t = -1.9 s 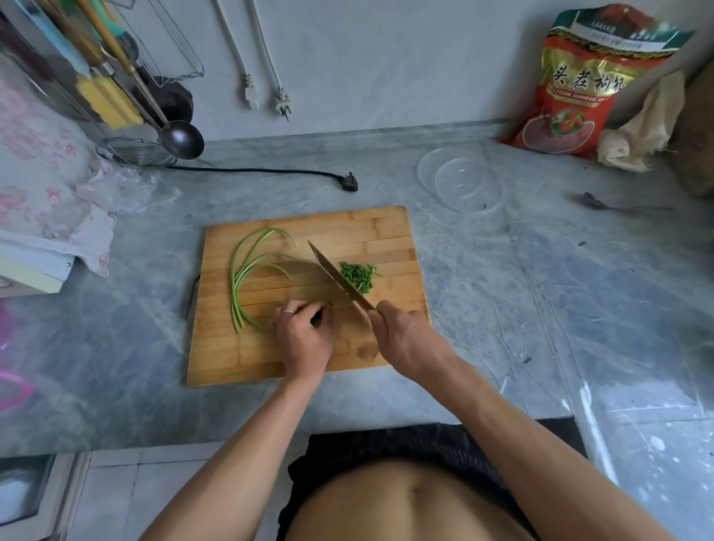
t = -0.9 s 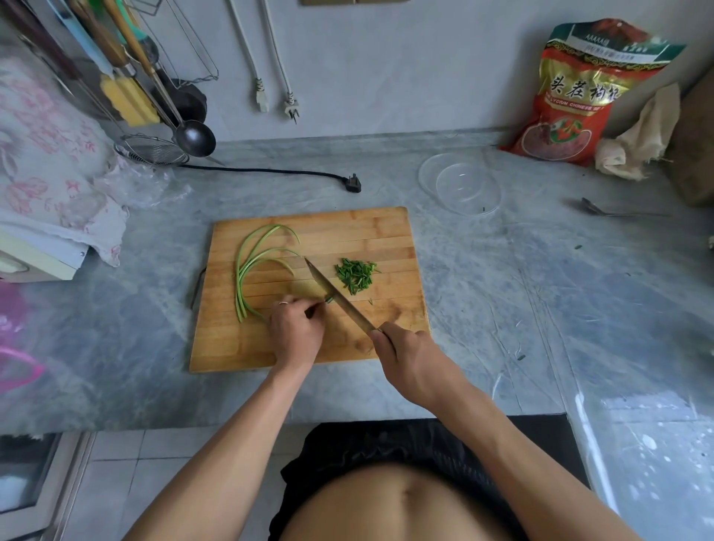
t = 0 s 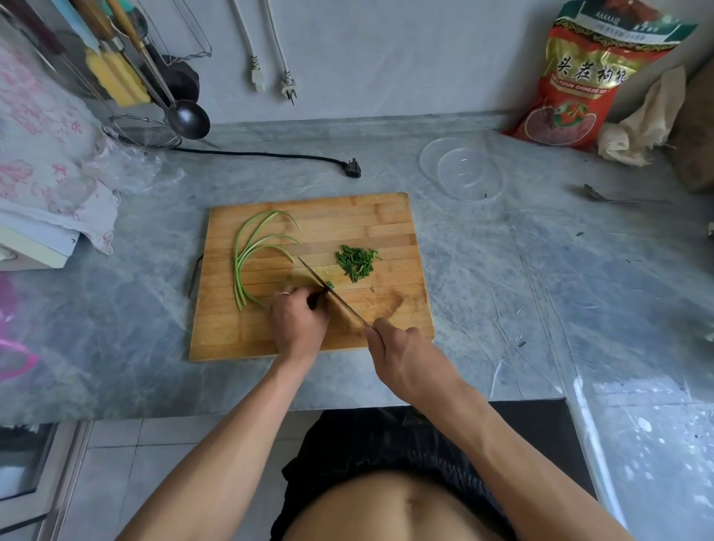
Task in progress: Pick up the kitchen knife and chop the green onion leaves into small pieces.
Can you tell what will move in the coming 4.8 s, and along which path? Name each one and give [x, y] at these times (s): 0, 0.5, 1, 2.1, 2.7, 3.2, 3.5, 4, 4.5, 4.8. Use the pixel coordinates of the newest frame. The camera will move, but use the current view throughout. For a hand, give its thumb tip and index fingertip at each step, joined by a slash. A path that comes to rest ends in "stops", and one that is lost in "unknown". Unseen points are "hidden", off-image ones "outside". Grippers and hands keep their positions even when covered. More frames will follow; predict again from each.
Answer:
cleaver with blue handle: [347, 306] [342, 304] [334, 297] [345, 278] [353, 272] [351, 284] [347, 290] [347, 294] [343, 298] [333, 291]
right hand: [366, 327]/[383, 345] [365, 329]/[379, 338] [352, 323]/[366, 333] [366, 294]/[379, 317] [377, 286]/[390, 311] [374, 301]/[390, 326] [371, 308]/[386, 332] [371, 312]/[388, 339] [361, 320]/[378, 331] [351, 312]/[365, 324]

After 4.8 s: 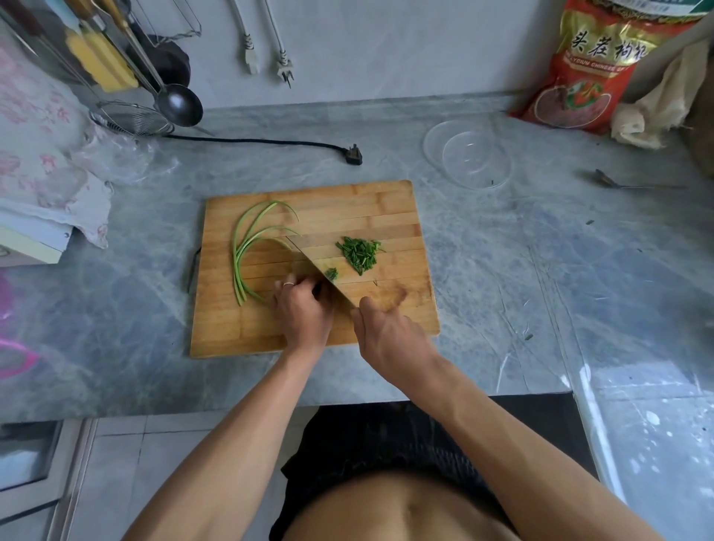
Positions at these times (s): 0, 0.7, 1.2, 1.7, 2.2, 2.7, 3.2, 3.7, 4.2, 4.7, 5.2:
cleaver with blue handle: [335, 287] [330, 278] [350, 260] [350, 279] [343, 287] [341, 297] [341, 299] [342, 287] [350, 270] [358, 276] [337, 285]
left hand: [324, 285]/[324, 293] [325, 287]/[325, 292] [322, 289]/[323, 283] [316, 290]/[322, 280] [318, 296]/[321, 288] [316, 301]/[321, 286] [308, 308]/[317, 293] [306, 306]/[319, 289] [312, 296]/[319, 284] [314, 293]/[320, 284] [315, 291]/[316, 289]
right hand: [354, 309]/[369, 320] [350, 301]/[365, 313] [371, 277]/[383, 295] [372, 298]/[386, 322] [364, 308]/[381, 331] [361, 320]/[377, 333] [362, 323]/[378, 330] [363, 303]/[375, 319] [375, 291]/[389, 316] [379, 293]/[387, 317] [360, 303]/[375, 328]

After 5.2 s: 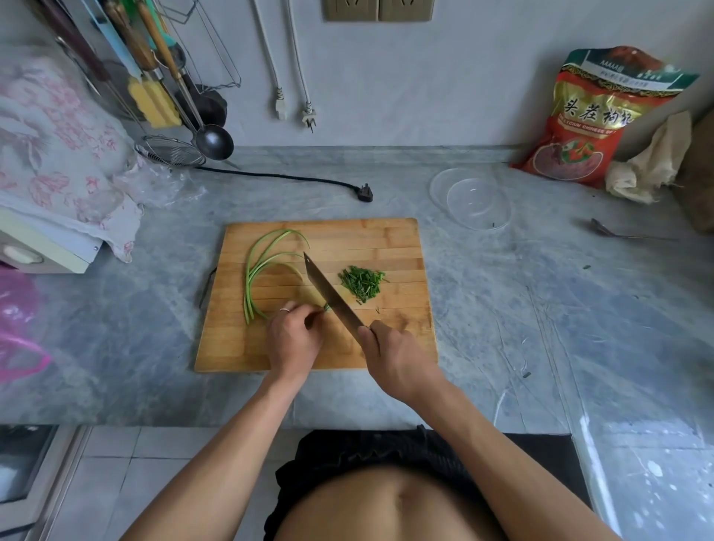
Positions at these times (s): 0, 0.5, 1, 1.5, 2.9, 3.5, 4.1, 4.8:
cleaver with blue handle: [341, 308] [338, 320] [339, 323] [326, 313] [353, 298] [345, 318] stops
left hand: [320, 315]/[321, 313] [316, 329]/[320, 320] [311, 334]/[317, 322] [327, 325]/[322, 327] [316, 310]/[318, 305] [321, 345]/[324, 315] stops
right hand: [362, 326]/[374, 352] [358, 343]/[374, 356] [361, 347]/[376, 353] [343, 332]/[359, 341] [374, 318]/[386, 343] [365, 338]/[382, 361] [362, 350]/[377, 355] [363, 344]/[378, 352]

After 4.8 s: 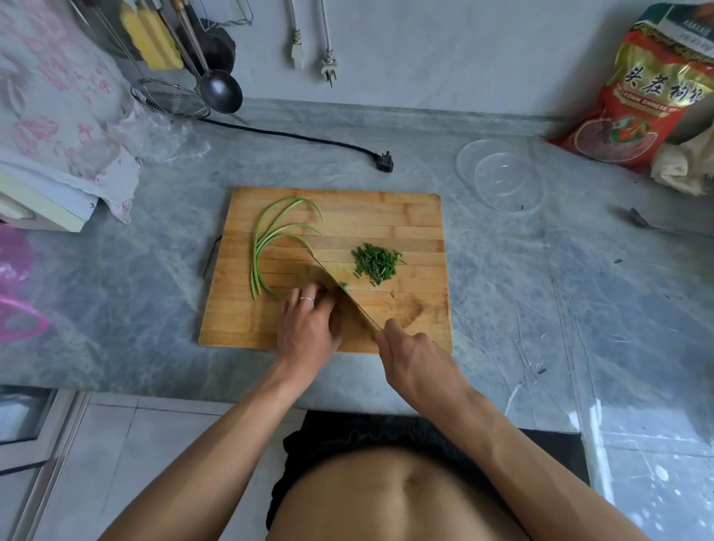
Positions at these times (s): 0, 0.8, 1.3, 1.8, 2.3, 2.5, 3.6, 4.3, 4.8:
cleaver with blue handle: [357, 306] [370, 284] [362, 299] [355, 309] [347, 303] [360, 305] [350, 312] [357, 319] [352, 299]
small bunch of green onion leaves: [334, 293] [335, 294] [337, 291] [336, 296] [333, 300] [334, 295] [330, 301] [329, 303] [327, 309]
left hand: [332, 325]/[329, 299] [331, 301]/[334, 294] [325, 299]/[331, 293] [332, 327]/[333, 303] [327, 316]/[332, 302] [324, 307]/[334, 296] [324, 337]/[326, 311] [327, 323]/[329, 311] [327, 321]/[332, 311]
right hand: [379, 334]/[394, 342] [391, 308]/[403, 332] [386, 322]/[401, 345] [378, 334]/[392, 345] [366, 328]/[381, 339] [386, 327]/[398, 345] [374, 337]/[387, 348] [380, 344]/[392, 350] [372, 319]/[382, 337]

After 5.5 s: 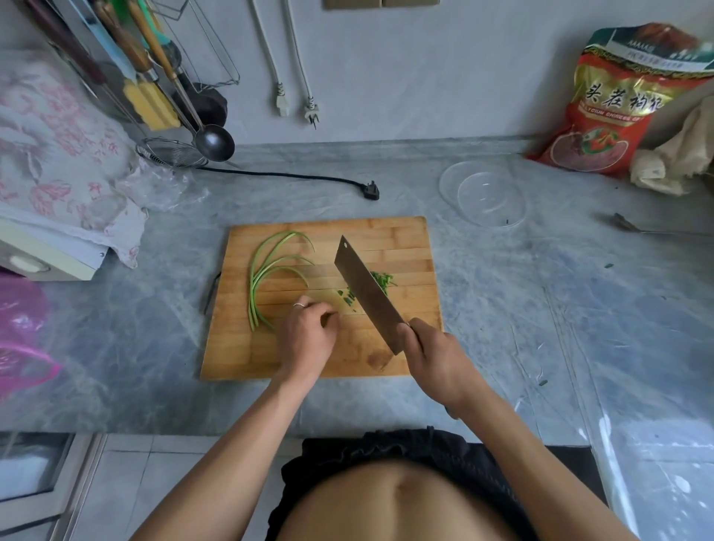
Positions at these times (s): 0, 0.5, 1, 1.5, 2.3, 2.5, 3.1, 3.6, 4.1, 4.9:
cleaver with blue handle: [377, 303] [387, 298] [388, 310] [387, 310] [373, 318] [369, 318] [366, 319] [423, 275] [427, 282] [431, 276]
small bunch of green onion leaves: [328, 318] [339, 294] hidden hidden hidden hidden hidden hidden hidden hidden
pile of chopped green onion: [374, 284] [374, 284] [374, 284] [374, 284] [374, 284] [374, 284] [374, 284] [373, 281] [387, 279] [391, 276]
left hand: [337, 314]/[336, 311] [336, 297]/[338, 292] [324, 283]/[329, 271] [342, 269]/[342, 254] [292, 313]/[293, 299] [300, 311]/[302, 296] [320, 299]/[319, 284] [357, 278]/[345, 260] [399, 281]/[388, 260] [393, 270]/[379, 255]
right hand: [401, 325]/[413, 352] [409, 319]/[417, 349] [398, 341]/[417, 323] [397, 336]/[411, 333] [400, 320]/[411, 347] [396, 324]/[405, 350] [393, 324]/[400, 351] [440, 291]/[441, 316] [446, 306]/[450, 332] [446, 305]/[450, 329]

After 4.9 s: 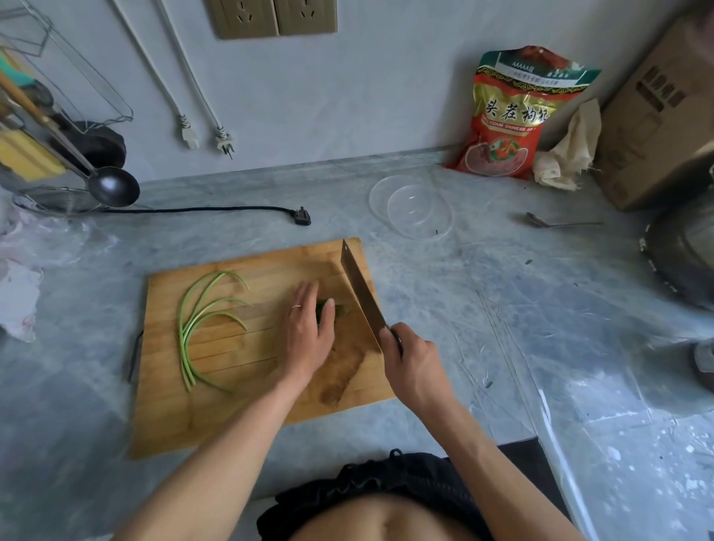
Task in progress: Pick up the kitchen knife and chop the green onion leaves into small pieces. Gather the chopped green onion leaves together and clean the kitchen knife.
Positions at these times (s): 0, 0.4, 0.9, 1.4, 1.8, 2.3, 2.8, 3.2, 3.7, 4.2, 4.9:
cleaver with blue handle: [368, 305] [352, 295] [326, 301] [347, 300] [333, 302] [354, 303] [335, 300] [328, 307] [326, 317] [321, 322] [319, 328]
pile of chopped green onion: [329, 309] [322, 314] [322, 317] [322, 316] [320, 312] [329, 316] [308, 319] [308, 319] [308, 319] [308, 319] hidden
left hand: [331, 301]/[316, 284] [309, 305]/[296, 288] [341, 320]/[321, 286] [343, 330]/[318, 281] [332, 316]/[312, 285] [336, 312]/[339, 299] [275, 336]/[276, 324] [252, 373]/[258, 364] [308, 317]/[312, 313] [263, 288]/[269, 281] [314, 312]/[330, 291]
right hand: [386, 331]/[394, 355] [364, 322]/[375, 344] [347, 328]/[361, 348] [364, 320]/[373, 341] [354, 324]/[367, 345] [374, 324]/[377, 347] [355, 323]/[368, 348] [359, 319]/[353, 347] [356, 329]/[349, 351] [339, 350]/[353, 367] [328, 362]/[346, 359]

